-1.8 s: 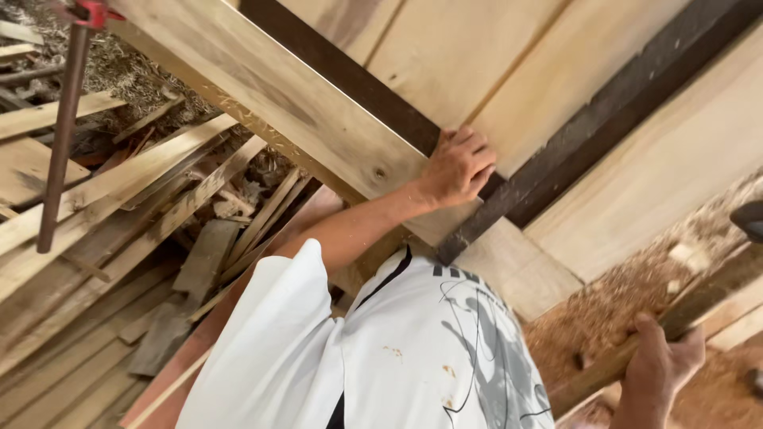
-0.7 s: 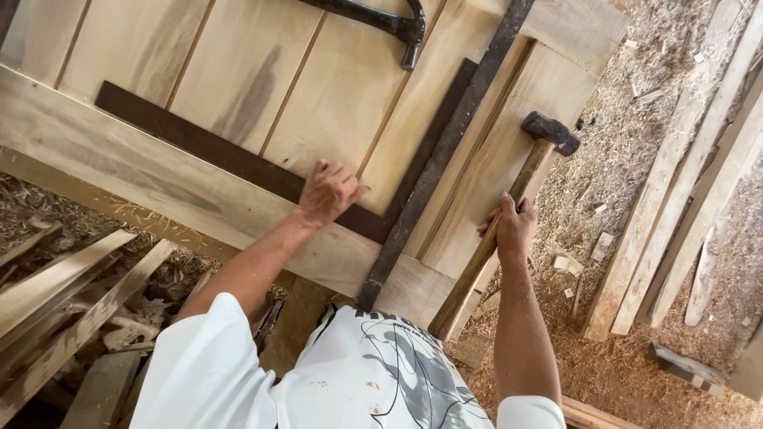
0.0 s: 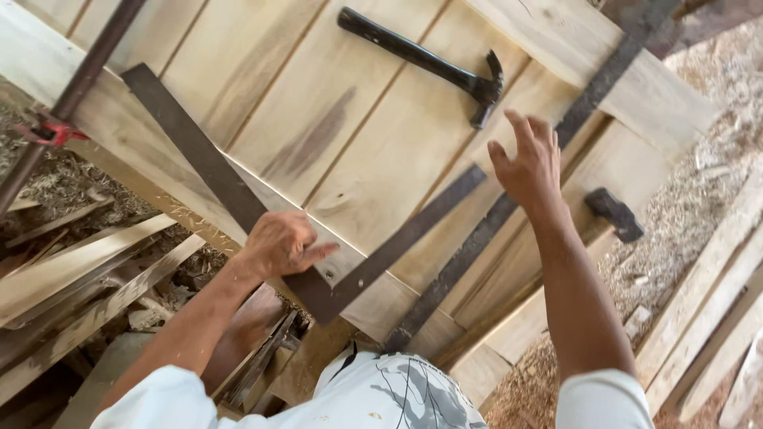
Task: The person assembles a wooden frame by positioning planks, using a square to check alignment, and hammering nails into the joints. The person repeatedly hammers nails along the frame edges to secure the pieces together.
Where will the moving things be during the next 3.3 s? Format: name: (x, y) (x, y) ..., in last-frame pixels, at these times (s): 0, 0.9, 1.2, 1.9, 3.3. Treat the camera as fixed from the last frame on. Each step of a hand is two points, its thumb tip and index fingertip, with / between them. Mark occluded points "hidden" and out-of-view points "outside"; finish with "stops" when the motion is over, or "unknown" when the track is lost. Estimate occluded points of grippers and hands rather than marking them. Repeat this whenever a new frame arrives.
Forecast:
dark metal carpenter's square: (265, 232) (249, 281) (235, 273) (445, 32) (497, 45)
left hand: (333, 252)/(292, 255) (320, 232)/(290, 266) (310, 232)/(241, 264) (437, 250)/(425, 236) (479, 204)/(459, 191)
right hand: (492, 142)/(512, 106) (387, 251)/(401, 212) (352, 267)/(361, 245) (515, 126)/(490, 152) (556, 227)/(567, 216)

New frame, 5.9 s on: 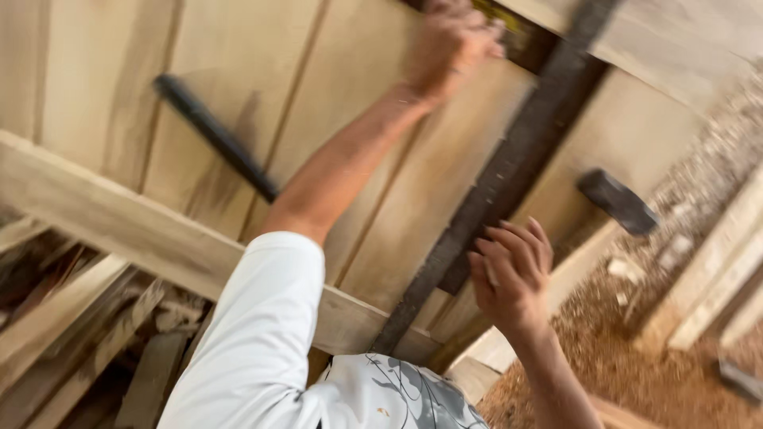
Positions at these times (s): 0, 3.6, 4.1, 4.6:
dark metal carpenter's square: (495, 21) hidden (349, 32) hidden
wooden-handled sledgehammer: (548, 268) (531, 296) (525, 322) (521, 308)
right hand: (474, 252)/(479, 244) (571, 246)/(573, 242) (560, 256)/(577, 251) (489, 319)/(535, 314)

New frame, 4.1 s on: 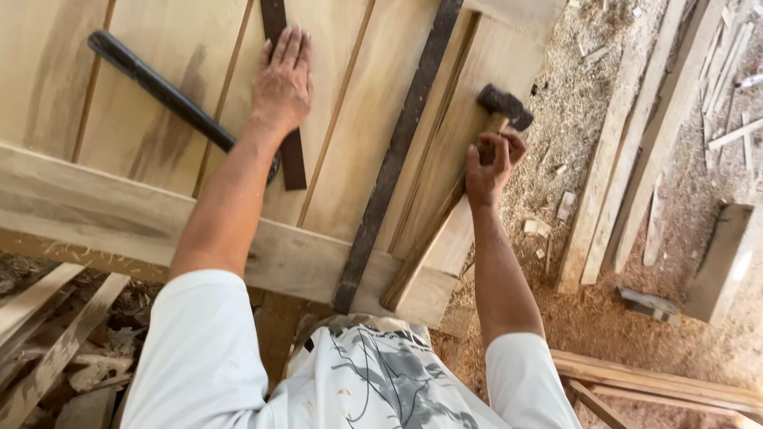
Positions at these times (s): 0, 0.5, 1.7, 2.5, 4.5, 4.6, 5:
dark metal carpenter's square: (274, 18) hidden outside stops
wooden-handled sledgehammer: (459, 194) (452, 199) (431, 223) (281, 148) stops
black claw hammer: (185, 107) (185, 107) (185, 107) (180, 77) (201, 283) (192, 284) (176, 302)
right hand: (470, 132)/(479, 118) (434, 213)/(465, 198) (419, 231)/(422, 216) (344, 207)/(348, 200) (174, 285)/(205, 278) (165, 284)/(198, 272) (146, 303)/(174, 291)

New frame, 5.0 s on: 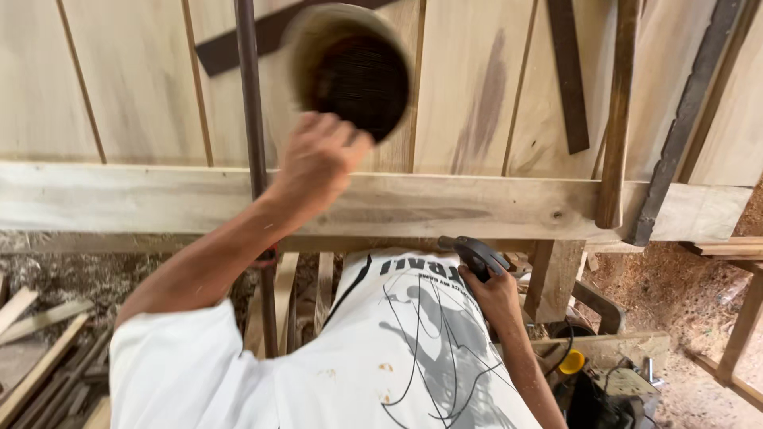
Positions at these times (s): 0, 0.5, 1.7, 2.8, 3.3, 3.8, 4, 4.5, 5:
black claw hammer: (479, 267) (495, 301) (499, 284) (496, 251) (487, 290) (481, 290) (480, 277) (476, 289) (504, 296)
white and blue plastic nail tub: (349, 74) (425, 122) stops
handful of nails: hidden hidden (405, 118) (199, 65) hidden hidden hidden hidden hidden
dark pointed metal punch: hidden hidden hidden hidden hidden hidden hidden (426, 124) (529, 155)
left hand: (345, 149)/(354, 143) (417, 132)/(415, 132) (396, 84)/(401, 102) (152, 20)/(175, 42) outside outside outside/(118, 11) (389, 153)/(367, 157) (487, 152)/(480, 144)
right hand: (463, 272)/(471, 259) (476, 300)/(481, 296) (480, 283)/(483, 276) (479, 253)/(483, 262) (480, 256)/(481, 262) (468, 270)/(472, 274) (464, 258)/(468, 269) (455, 283)/(458, 279) (489, 293)/(490, 287)

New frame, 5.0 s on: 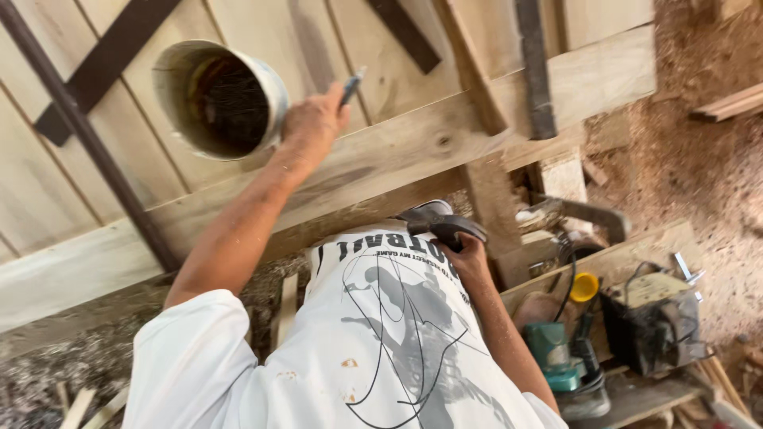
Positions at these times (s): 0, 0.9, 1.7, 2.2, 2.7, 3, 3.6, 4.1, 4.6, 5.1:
black claw hammer: (453, 241) (519, 212) (614, 164) (719, 160) (718, 178) (737, 121) (762, 49) (742, 24) outside outside
handful of nails: hidden hidden (587, 178) (591, 160) (576, 76) (576, 44) (577, 51) (582, 48) stops
left hand: (346, 106)/(338, 101) (493, 170)/(500, 188) (588, 184)/(589, 180) (604, 161)/(608, 160) (596, 70)/(596, 72) (597, 31)/(597, 29) (594, 39)/(592, 38) stops
right hand: (436, 243)/(439, 236) (492, 211)/(493, 203) (595, 177)/(597, 174) (696, 143)/(694, 145) (708, 159)/(701, 157) (717, 113)/(712, 105) (743, 37)/(731, 35) (724, 18)/(724, 10) outside outside

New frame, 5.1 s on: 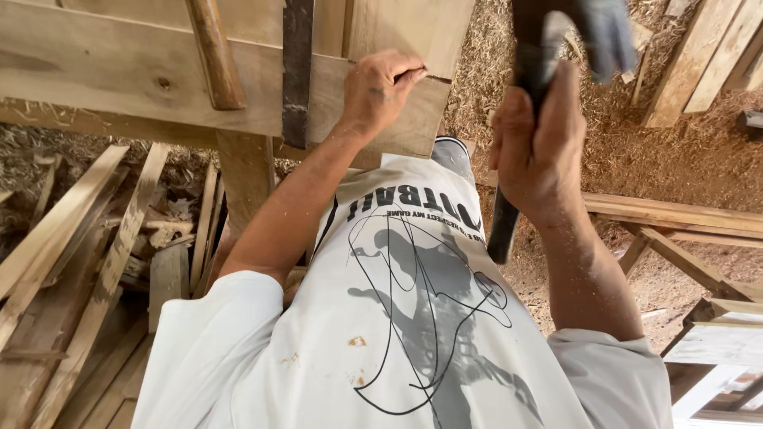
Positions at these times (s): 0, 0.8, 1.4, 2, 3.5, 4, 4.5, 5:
black claw hammer: (531, 101) (493, 149) (521, 121) (591, 133) (490, 169) (479, 155) (468, 150) (487, 140)
handful of nails: (407, 74) hidden hidden hidden (404, 144) (436, 144) (413, 142) (361, 71)
left hand: (425, 70)/(425, 67) (395, 56)/(399, 45) (392, 68)/(400, 57) (394, 69)/(399, 59) (373, 95)/(441, 104) (429, 132)/(453, 143) (422, 139)/(422, 135) (383, 58)/(385, 49)
right hand: (508, 96)/(512, 102) (465, 111)/(478, 116) (516, 109)/(517, 115) (541, 108)/(528, 114) (454, 165)/(470, 151) (449, 147)/(461, 138) (439, 139)/(454, 136) (453, 131)/(478, 134)

